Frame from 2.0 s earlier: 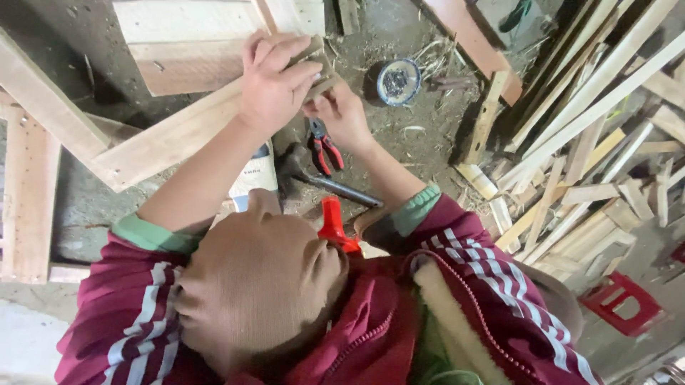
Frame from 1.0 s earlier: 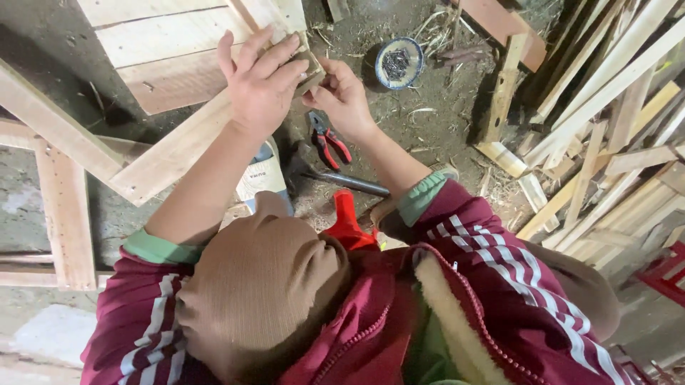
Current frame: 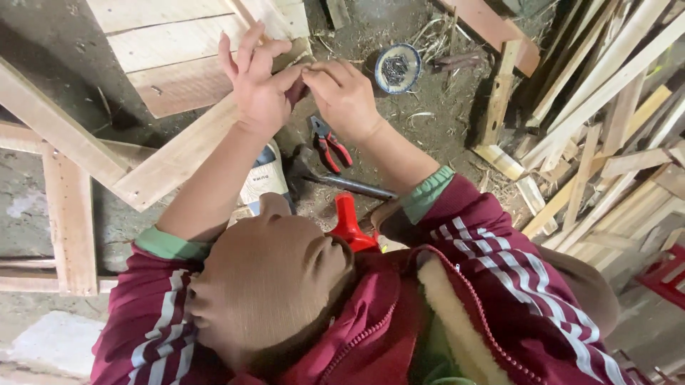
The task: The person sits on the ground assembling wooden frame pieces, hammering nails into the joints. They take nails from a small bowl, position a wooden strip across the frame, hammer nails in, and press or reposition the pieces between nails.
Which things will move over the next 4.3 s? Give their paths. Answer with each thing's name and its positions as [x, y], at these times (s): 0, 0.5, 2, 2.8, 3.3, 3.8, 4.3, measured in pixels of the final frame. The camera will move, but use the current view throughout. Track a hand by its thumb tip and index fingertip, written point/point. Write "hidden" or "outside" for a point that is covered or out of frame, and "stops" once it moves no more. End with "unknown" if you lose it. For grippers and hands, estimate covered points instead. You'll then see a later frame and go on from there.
claw hammer with dark handle: [334, 180] [334, 180] [357, 101] [357, 94] [355, 168] [358, 154] [358, 154]
U-shaped wooden frame with cross strips: [198, 142] [194, 142] [195, 152] [194, 149] [208, 144] [228, 134] [232, 134]
left hand: [307, 67]/[303, 68] [308, 65]/[306, 63] [305, 72]/[300, 72] [302, 66]/[290, 72] [306, 85]/[310, 66] [95, 170]/[70, 162] [103, 182]/[130, 172]
right hand: [313, 81]/[304, 71] [319, 91]/[316, 74] [356, 133]/[364, 114] [357, 128]/[371, 118] [350, 177]/[353, 159] [334, 79]/[336, 55] [334, 44]/[325, 34]

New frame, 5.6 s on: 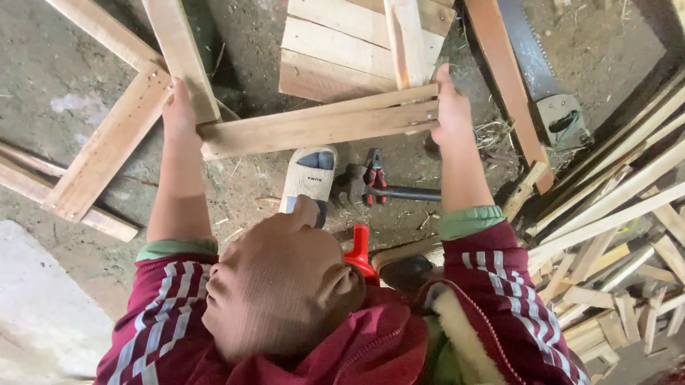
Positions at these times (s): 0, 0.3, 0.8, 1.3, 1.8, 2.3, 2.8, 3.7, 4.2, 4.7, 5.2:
U-shaped wooden frame with cross strips: [319, 125] [320, 121] [294, 122] [291, 117] [301, 136] [296, 140] [298, 135] [292, 128] [300, 122] [296, 115] [298, 114]
left hand: [173, 79]/[189, 90] [176, 80]/[187, 88] [146, 69]/[126, 75] [146, 47]/[152, 68] [163, 73]/[168, 83] [141, 84]/[160, 105] [148, 76]/[154, 90] [143, 56]/[143, 72] [278, 84]/[266, 84] [374, 139]/[394, 113] [382, 135]/[396, 121]
right hand: [448, 69]/[430, 83] [444, 63]/[424, 78] [418, 77]/[407, 79] [420, 87]/[412, 83] [424, 99]/[415, 94] [410, 106]/[428, 85] [420, 107]/[426, 83] [417, 112]/[425, 94] [416, 108]/[425, 91] [418, 135]/[420, 120] [401, 145]/[399, 129]

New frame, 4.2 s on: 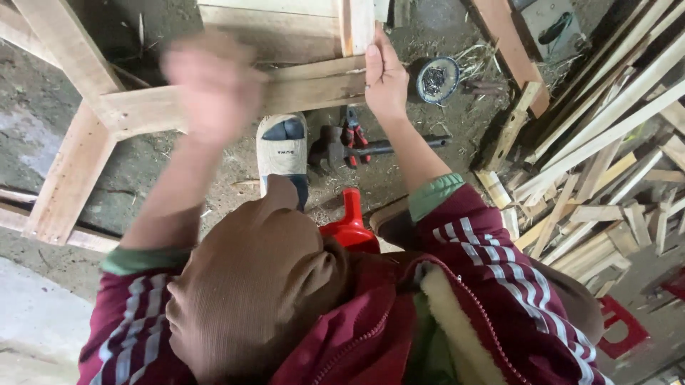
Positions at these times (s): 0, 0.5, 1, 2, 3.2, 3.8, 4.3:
U-shaped wooden frame with cross strips: [241, 96] [232, 89] [235, 87] [236, 84] [237, 84] [238, 84] [230, 84]
left hand: [190, 58]/[178, 61] [332, 99]/[345, 63] [338, 92]/[349, 72] [339, 76]/[346, 60] [339, 81]/[348, 63] stops
right hand: [371, 51]/[378, 27] [379, 84]/[380, 64] [363, 100]/[358, 80] [358, 89]/[366, 59] stops

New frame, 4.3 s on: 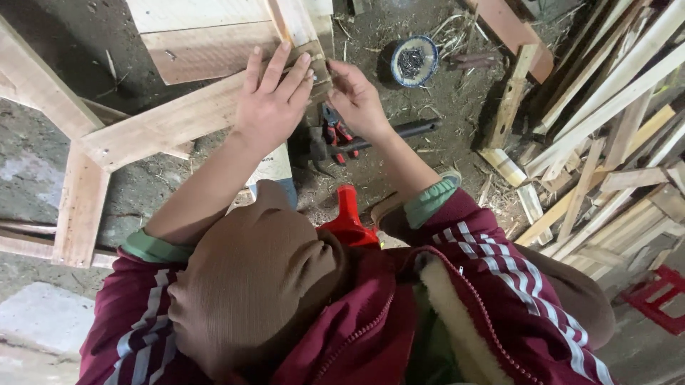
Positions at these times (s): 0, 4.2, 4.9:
claw hammer with dark handle: [359, 142] [359, 142] [376, 147]
left hand: [307, 88]/[309, 72] [299, 80]/[298, 65] [297, 90]/[297, 62]
right hand: [330, 94]/[327, 64] [358, 35]/[363, 45] [372, 157]/[381, 134]

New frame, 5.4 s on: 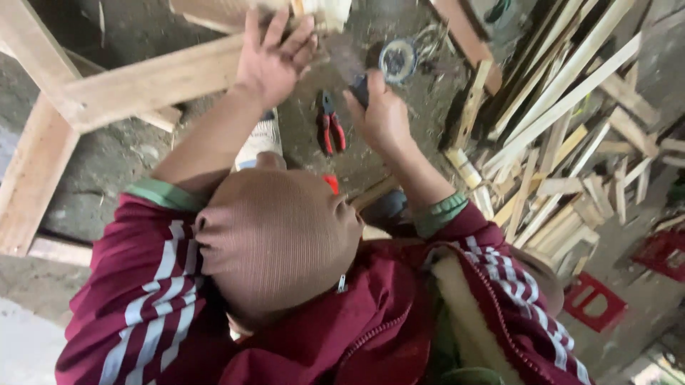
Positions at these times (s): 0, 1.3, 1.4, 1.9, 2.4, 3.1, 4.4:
claw hammer with dark handle: [351, 73] [364, 114] [350, 123] [360, 130] stops
U-shaped wooden frame with cross strips: [182, 76] [178, 77] [181, 79] [194, 78] [194, 79] [201, 75] [212, 61]
left hand: [304, 74]/[313, 37] [310, 46]/[314, 30] [312, 46]/[316, 38] [318, 45]/[316, 44] [321, 41]/[318, 44] [324, 43]/[319, 46] [309, 25]/[315, 20]
right hand: [351, 97]/[371, 78] [358, 132]/[371, 122] [350, 141]/[364, 123] [330, 69]/[333, 40] [324, 70]/[329, 45] [319, 65]/[332, 37] [311, 62]/[312, 19]

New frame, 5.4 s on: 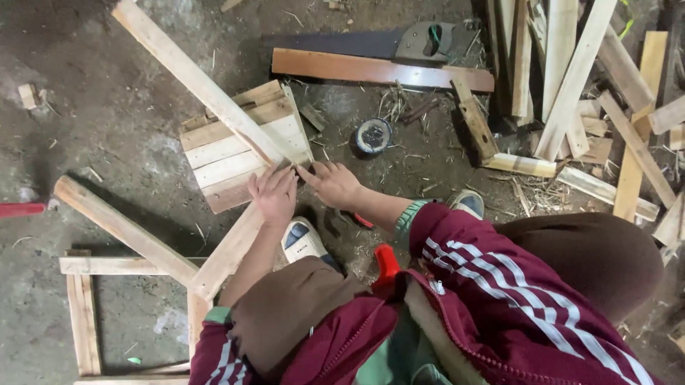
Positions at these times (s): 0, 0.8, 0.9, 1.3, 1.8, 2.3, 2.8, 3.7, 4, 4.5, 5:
claw hammer with dark handle: [345, 219] [345, 219] [345, 219] [341, 208] [344, 205] [249, 202] [237, 208] [276, 191] [247, 203] [249, 210] [322, 211]
left hand: [297, 173]/[295, 170] [294, 176]/[294, 173] [290, 178]/[285, 171] [287, 176]/[288, 173] [290, 176]/[288, 175] [292, 177]/[290, 176] [290, 171]/[285, 175] [295, 176]/[291, 172] [296, 175]/[295, 172] [299, 178]/[295, 182] [294, 188]/[282, 172]
right hand: [316, 193]/[300, 166] [316, 197]/[298, 167] [313, 200]/[302, 172] [357, 219]/[360, 207] [366, 212]/[361, 199] [325, 195]/[322, 180] [318, 198]/[319, 176] [341, 192]/[345, 181] [324, 196]/[323, 180] [325, 201]/[328, 179] [367, 215]/[372, 200]

